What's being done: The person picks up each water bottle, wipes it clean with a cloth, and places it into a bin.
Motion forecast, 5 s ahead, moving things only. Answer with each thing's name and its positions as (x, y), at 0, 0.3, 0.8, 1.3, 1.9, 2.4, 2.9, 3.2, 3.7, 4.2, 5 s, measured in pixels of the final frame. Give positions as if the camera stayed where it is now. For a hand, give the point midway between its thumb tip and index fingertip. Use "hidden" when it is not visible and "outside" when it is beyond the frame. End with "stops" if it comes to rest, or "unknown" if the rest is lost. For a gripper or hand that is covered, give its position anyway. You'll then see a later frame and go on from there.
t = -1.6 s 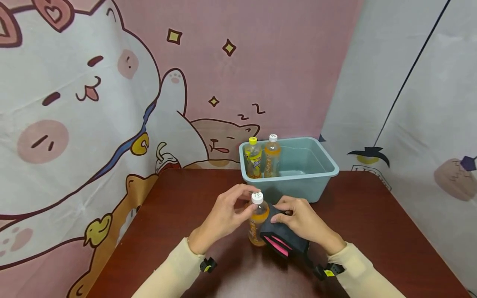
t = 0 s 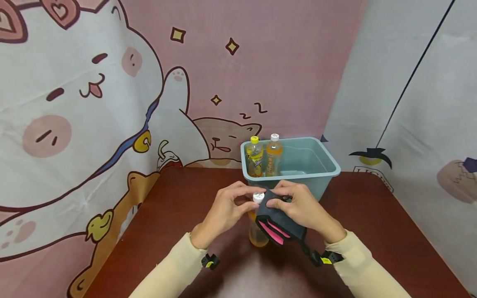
dark gray and pink cloth: (279, 219) (283, 224) (284, 239) (285, 246) (284, 236) (283, 228) (276, 221) (277, 221) (281, 225) (283, 238) (285, 245)
right hand: (271, 201) (273, 209) (274, 227) (274, 237) (273, 222) (273, 211) (268, 203) (269, 203) (272, 208) (273, 223) (273, 235)

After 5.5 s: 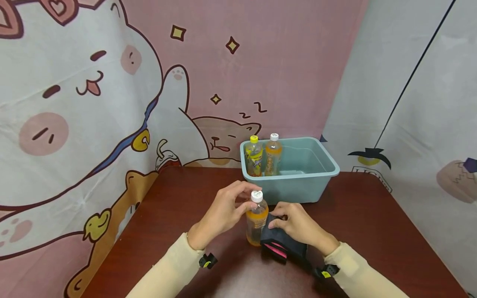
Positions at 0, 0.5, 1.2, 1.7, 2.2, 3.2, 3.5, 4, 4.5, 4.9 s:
dark gray and pink cloth: (282, 238) (281, 229) (278, 221) (285, 218) stops
right hand: (272, 223) (273, 212) (271, 202) (281, 200) (282, 201) (277, 204) stops

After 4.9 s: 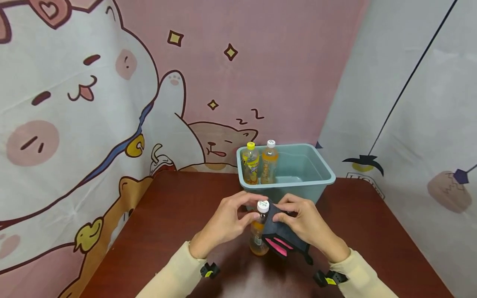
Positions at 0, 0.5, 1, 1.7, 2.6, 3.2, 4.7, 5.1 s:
dark gray and pink cloth: (284, 231) (284, 245) (285, 252) (285, 241) (285, 237) (286, 252) (283, 230) (281, 228)
right hand: (276, 214) (277, 229) (273, 242) (278, 223) (278, 219) (276, 241) (276, 211) (276, 210)

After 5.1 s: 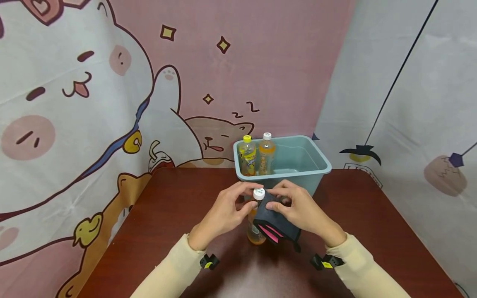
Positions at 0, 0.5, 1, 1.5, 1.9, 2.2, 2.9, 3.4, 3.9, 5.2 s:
dark gray and pink cloth: (277, 219) (280, 222) (284, 236) (283, 242) (284, 241) (283, 232) (274, 219) (280, 217) (284, 215) (281, 226)
right hand: (272, 200) (273, 206) (274, 223) (273, 232) (272, 228) (274, 218) (268, 201) (276, 200) (280, 196) (275, 209)

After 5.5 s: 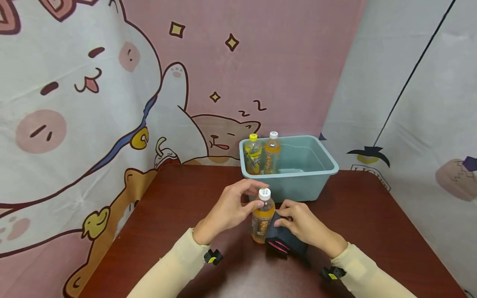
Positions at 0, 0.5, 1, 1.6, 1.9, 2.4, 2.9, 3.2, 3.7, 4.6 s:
dark gray and pink cloth: (285, 236) (287, 243) (287, 243) (286, 230) (281, 222) (279, 221) (283, 225) (285, 239) (285, 245) (285, 237)
right hand: (278, 220) (278, 235) (279, 230) (280, 213) (277, 203) (276, 202) (279, 209) (278, 222) (276, 231) (279, 221)

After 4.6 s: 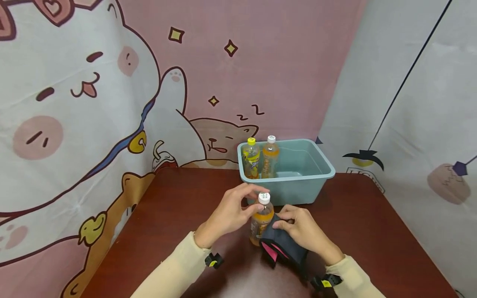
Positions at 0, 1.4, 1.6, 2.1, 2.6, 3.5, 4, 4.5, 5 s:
white-capped orange drink bottle: (261, 222) (260, 222) (260, 222) (260, 223) (261, 222) (263, 215) (255, 192) (254, 148) (256, 153)
dark gray and pink cloth: (283, 240) (284, 238) (284, 243) (285, 245) (285, 230) (294, 225) (298, 227) stops
left hand: (272, 201) (270, 201) (270, 201) (271, 201) (273, 202) (269, 194) (257, 167) (250, 117) (261, 128)
right hand: (277, 224) (277, 221) (276, 227) (276, 231) (281, 212) (292, 206) (298, 209) (298, 211) (297, 213)

